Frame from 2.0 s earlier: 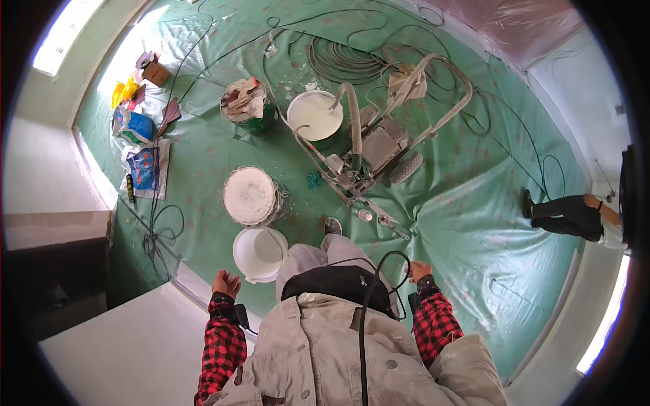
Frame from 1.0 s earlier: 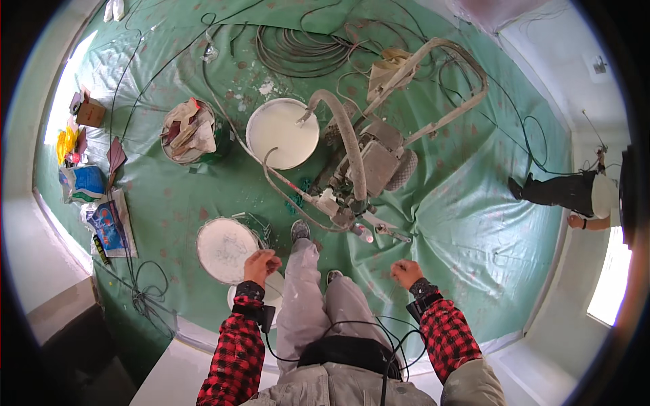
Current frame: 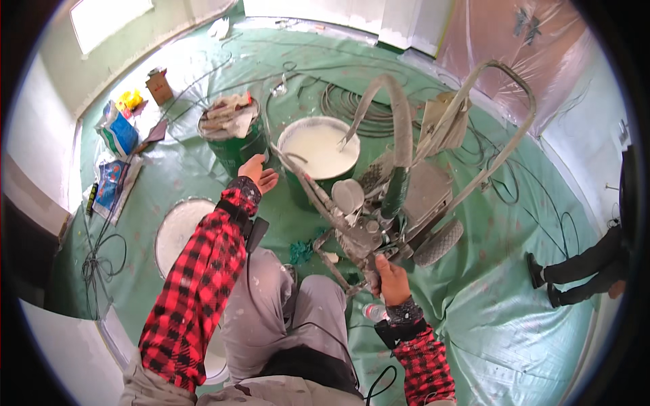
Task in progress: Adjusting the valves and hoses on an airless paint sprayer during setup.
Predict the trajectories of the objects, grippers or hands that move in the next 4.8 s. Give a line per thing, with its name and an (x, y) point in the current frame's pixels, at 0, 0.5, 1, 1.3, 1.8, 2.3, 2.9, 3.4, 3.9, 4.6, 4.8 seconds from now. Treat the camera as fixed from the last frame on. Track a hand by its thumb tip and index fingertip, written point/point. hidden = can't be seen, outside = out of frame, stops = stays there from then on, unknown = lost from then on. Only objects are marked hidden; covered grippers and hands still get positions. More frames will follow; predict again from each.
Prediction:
paint-spattered grey return hose: (310, 195) (301, 199) (271, 195) (253, 188) (253, 169) (258, 156) (262, 149) (259, 149) stops
left hand: (263, 154)/(263, 164) (289, 154)/(282, 160) (263, 142)/(267, 146) (246, 131)/(253, 134) (235, 108)/(239, 112) (238, 97)/(247, 96) (247, 96)/(246, 103) (247, 95)/(247, 102) (247, 95)/(247, 102) (246, 92)/(255, 92) (247, 94)/(256, 94)
right hand: (381, 256)/(376, 278) (380, 263)/(373, 282) (376, 260)/(370, 280) (377, 263)/(369, 278) (380, 259)/(374, 280) (384, 264)/(366, 287) (376, 269)/(372, 286) (378, 272)/(374, 279) (389, 277)/(377, 282) (382, 281)/(386, 276) (380, 285)/(384, 281)

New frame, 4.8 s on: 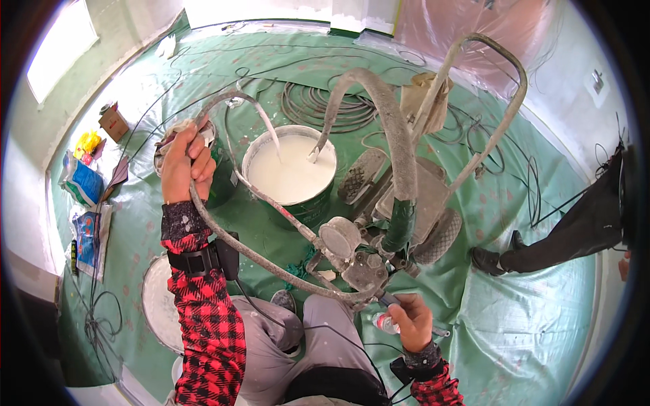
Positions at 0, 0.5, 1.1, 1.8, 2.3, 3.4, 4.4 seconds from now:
left hand: (191, 127)/(202, 124) (188, 125)/(188, 137) (192, 128)/(201, 127) (194, 118)/(206, 115) (193, 124)/(198, 131) (194, 128)/(195, 137) (188, 134)/(199, 124)
right hand: (392, 309)/(395, 302) (402, 300)/(396, 282) (382, 325)/(376, 305) (318, 298)/(337, 254) (397, 320)/(403, 302) (394, 309)/(387, 312) unknown

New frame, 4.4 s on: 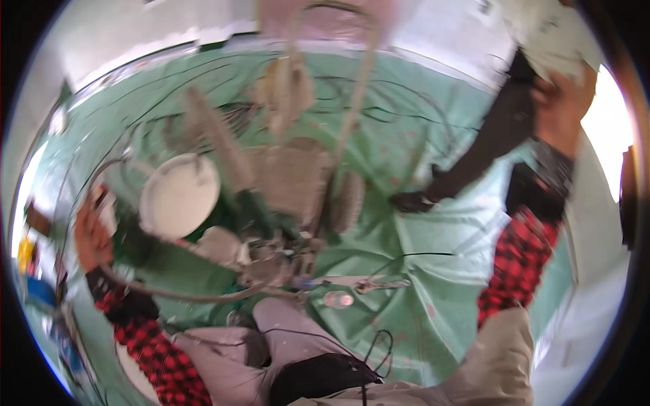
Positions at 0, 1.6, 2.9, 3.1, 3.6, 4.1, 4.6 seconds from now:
paint-spattered grey return hose: (127, 283) (126, 285) (114, 295) (122, 292) (108, 292) (117, 293) (111, 289)
left hand: (84, 208)/(90, 195) (81, 209)/(84, 213) (65, 215)/(74, 201) (72, 213)/(81, 200) (70, 206)/(78, 189) (72, 212)/(80, 197) (72, 207)/(79, 191)
right hand: (556, 76)/(554, 65) (243, 44)/(229, 66) (238, 288)/(211, 245) (323, 285)/(308, 272) (330, 276)/(320, 290) (310, 288)/(310, 284) (328, 258)/(331, 248)

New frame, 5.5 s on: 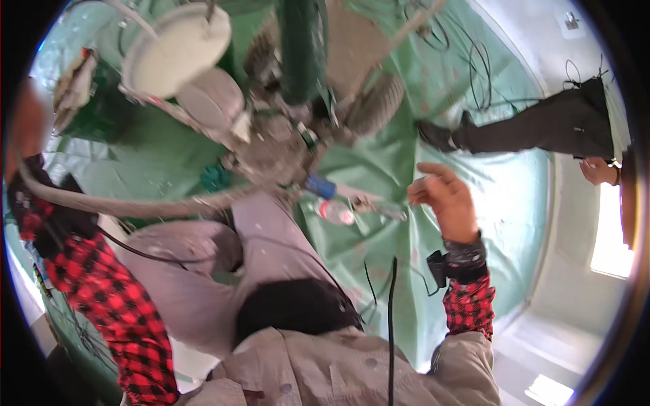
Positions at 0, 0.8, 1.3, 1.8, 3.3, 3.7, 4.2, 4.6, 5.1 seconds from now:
right hand: (429, 178)/(417, 162) (354, 139)/(342, 154) (357, 138)/(348, 153) (351, 141)/(351, 148) (363, 131)/(346, 154) stops

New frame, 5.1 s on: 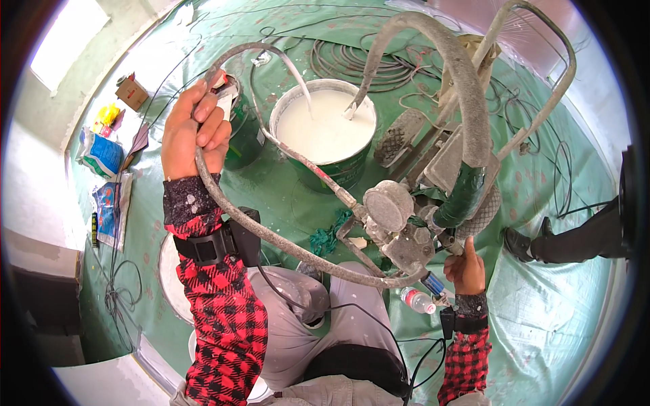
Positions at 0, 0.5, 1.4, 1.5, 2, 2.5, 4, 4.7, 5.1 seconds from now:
left hand: (201, 87)/(216, 82) (201, 89)/(214, 83) (203, 86)/(205, 92) (203, 86)/(206, 91) (203, 87)/(207, 92) (203, 86)/(220, 78) stops
right hand: (467, 240)/(453, 251) (466, 240)/(453, 250) (467, 241)/(455, 249) (467, 241)/(455, 248) (467, 240)/(455, 253) (463, 245)/(455, 247) (463, 246)/(457, 243) (457, 253)/(462, 241) (462, 249)/(458, 244)

